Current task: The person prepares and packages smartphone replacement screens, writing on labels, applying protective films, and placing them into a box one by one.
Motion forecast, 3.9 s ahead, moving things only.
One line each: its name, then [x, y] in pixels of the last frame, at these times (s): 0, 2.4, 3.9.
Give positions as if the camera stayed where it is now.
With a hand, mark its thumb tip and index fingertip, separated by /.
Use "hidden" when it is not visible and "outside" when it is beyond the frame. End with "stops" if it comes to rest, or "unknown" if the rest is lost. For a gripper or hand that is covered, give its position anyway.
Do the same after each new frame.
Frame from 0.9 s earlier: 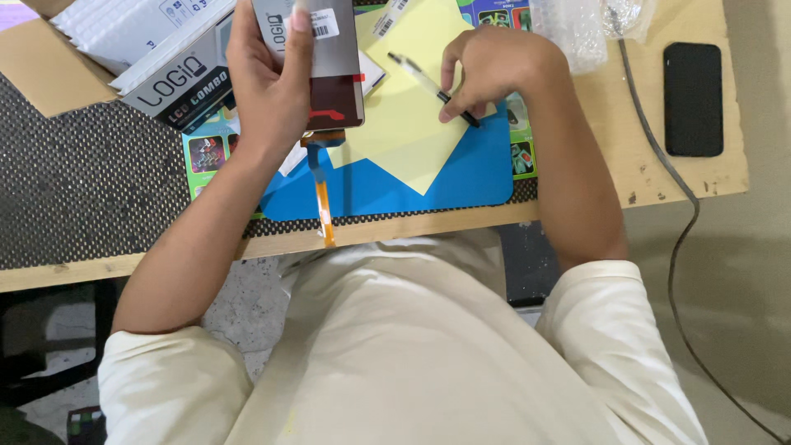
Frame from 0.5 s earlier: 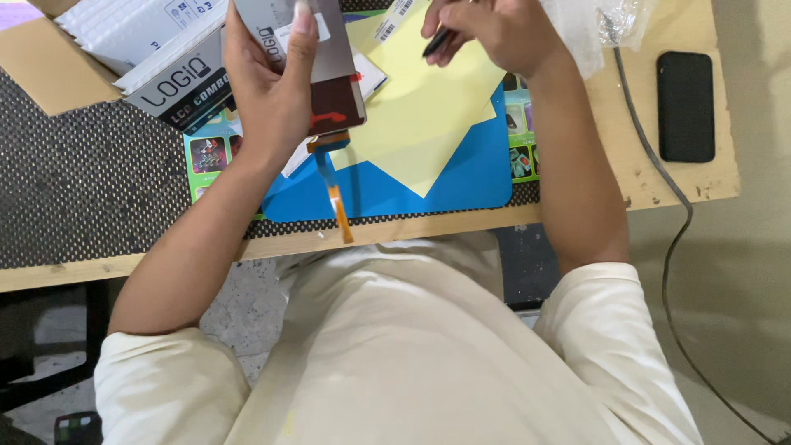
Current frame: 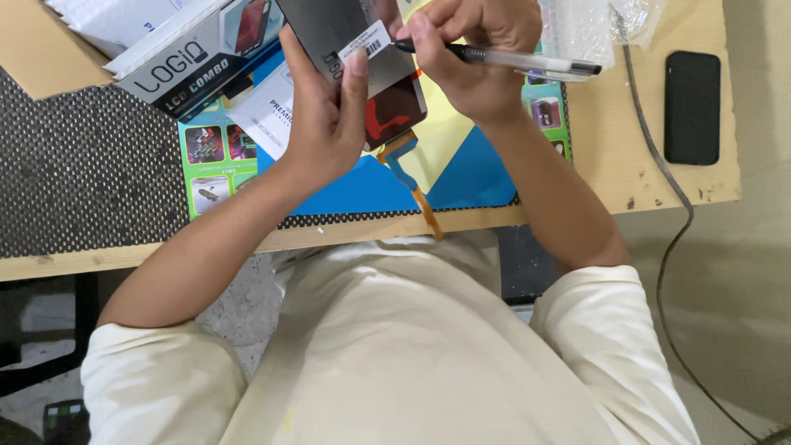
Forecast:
phone replacement screen with orange flex cable: [358, 56] [354, 66] outside
black and clear pen: [494, 57] [461, 31] [482, 47]
white LOGiQ paper sleeve: [272, 109] [272, 109] [349, 44]
left hand: [361, 66]/[348, 38] [347, 61]/[320, 6] [396, 82]/outside
right hand: [416, 25]/[442, 56] [441, 5]/[457, 54] outside

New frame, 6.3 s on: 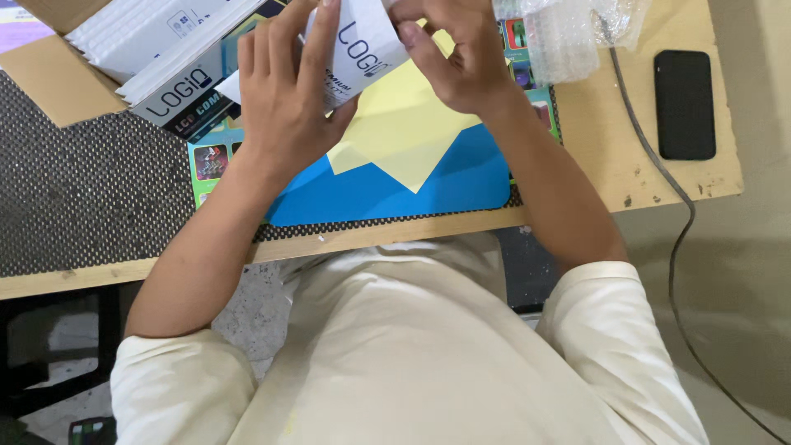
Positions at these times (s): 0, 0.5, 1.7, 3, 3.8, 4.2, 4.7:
white LOGiQ paper sleeve: [340, 56] [340, 71] [279, 125] stops
phone replacement screen with orange flex cable: hidden [430, 14] [347, 36] [308, 12] outside [346, 60] [349, 51]
clear protective film: hidden hidden [350, 35] [326, 84] [322, 5] [361, 48] [356, 44]
left hand: [369, 78]/[327, 16] [374, 121]/[338, 30] [359, 84]/[338, 41] [264, 90]/[246, 11] [264, 62]/outside [299, 85]/[319, 63] [250, 51]/[292, 53]
right hand: [409, 40]/[387, 34] outside outside [446, 50]/[441, 51] outside outside outside

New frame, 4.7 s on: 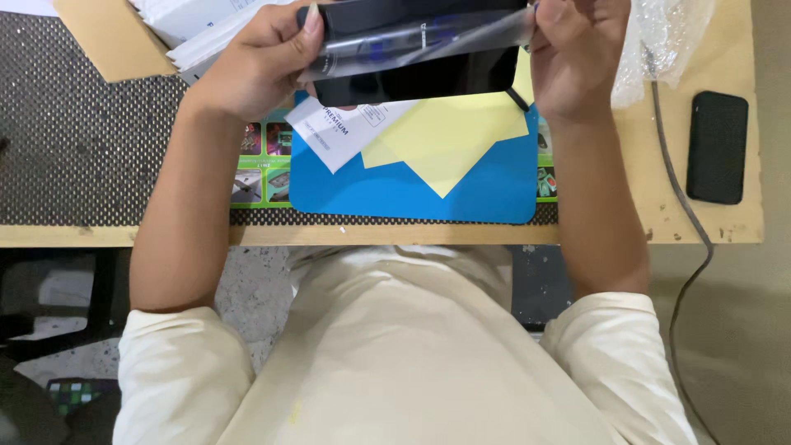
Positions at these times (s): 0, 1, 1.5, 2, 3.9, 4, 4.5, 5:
phone replacement screen with orange flex cable: [414, 49] outside outside [399, 3] [419, 62] [394, 42] [371, 34] [374, 36]
clear protective film: [418, 43] [410, 8] [422, 16] [402, 4] hidden hidden hidden hidden
left hand: [319, 36]/[356, 44] [358, 60]/[350, 2] [359, 49]/outside [382, 67]/outside [385, 70]/[402, 62] [364, 44]/[380, 21] [335, 29]/[344, 3] [345, 35]/[348, 2]
right hand: [547, 10]/outside [557, 2]/[549, 4] outside/[556, 12] outside [512, 6]/outside [474, 20]/[461, 14] [430, 33]/[435, 23] [430, 33]/[435, 26]

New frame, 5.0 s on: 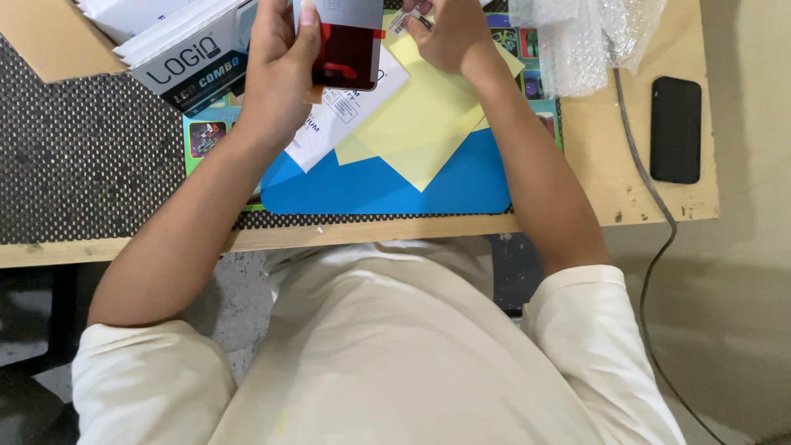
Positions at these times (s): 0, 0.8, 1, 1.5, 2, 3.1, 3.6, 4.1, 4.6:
black and clear pen: [426, 23] [426, 23] [432, 29] [446, 44] [461, 58] [486, 72] [478, 78] stops
phone replacement screen with orange flex cable: [342, 25] [359, 15] [375, 26] [384, 25] [345, 47] [356, 46] [353, 57] [347, 56] [346, 56]
white barcode sticker: [398, 22] [402, 19] [403, 18] [388, 17] [357, 37] [372, 46] [369, 52] stops
left hand: [311, 24]/outside [330, 34]/[342, 20] [351, 48]/[361, 36] [361, 61]/[368, 42] [332, 39]/outside [369, 72]/[335, 25] [368, 82]/[346, 53] [366, 80]/[341, 48] [367, 82]/[337, 44]
right hand: [400, 22]/[405, 15] outside/[461, 8] [415, 26]/[419, 24] [414, 21]/[418, 16] [440, 52]/[466, 36] [412, 44]/[437, 64] [412, 36]/[432, 69] [413, 35]/[428, 65] [415, 31]/[434, 67]

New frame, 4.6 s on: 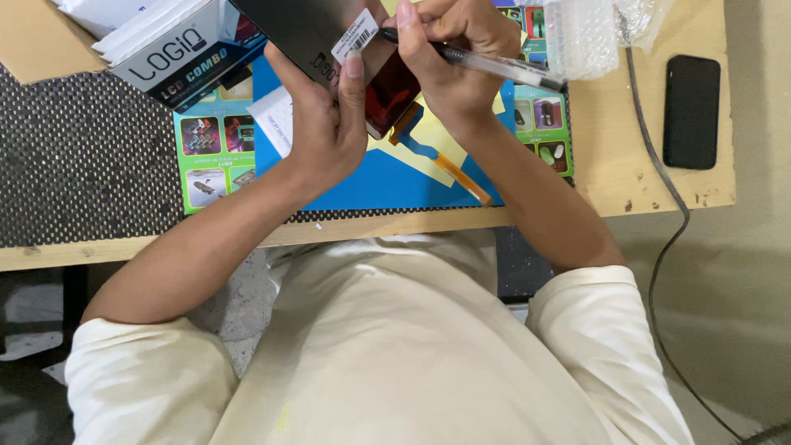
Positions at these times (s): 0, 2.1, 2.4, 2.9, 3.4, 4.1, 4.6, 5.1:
black and clear pen: [476, 61] [517, 11] stops
white LOGiQ paper sleeve: [276, 120] [346, 38] [337, 35] outside outside hidden hidden hidden
phone replacement screen with orange flex cable: [334, 43] hidden outside hidden hidden hidden hidden hidden
white LOGiQ paper sleeve: hidden hidden hidden hidden outside outside [359, 34] [348, 39]
left hand: [357, 71]/[323, 31] [396, 82]/outside [385, 68]/outside outside outside [359, 132]/outside [386, 68]/outside [387, 96]/outside

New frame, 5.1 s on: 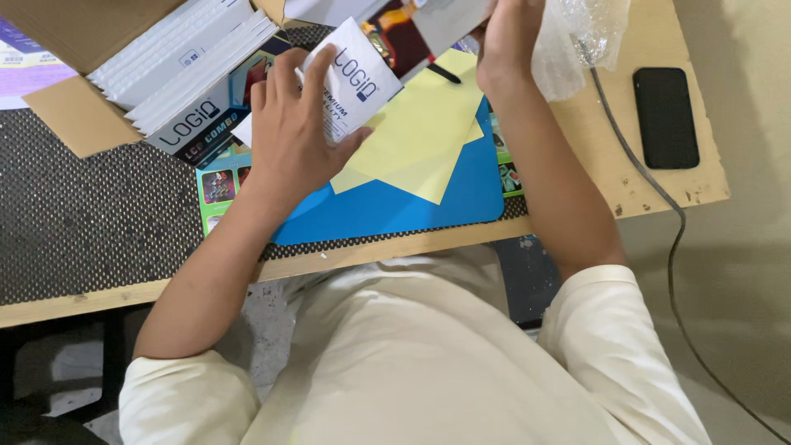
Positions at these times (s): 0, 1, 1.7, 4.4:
white LOGiQ paper sleeve: [331, 93] [292, 149] [308, 168] [308, 168]
phone replacement screen with orange flex cable: [433, 25] [379, 60] [369, 68] [368, 104]
left hand: [372, 134]/[329, 59] [341, 101]/[344, 72] [373, 139]/[371, 98] [353, 132]/[376, 153]
right hand: outside/[500, 1] [405, 63]/[404, 55] [408, 80]/[400, 56] unknown

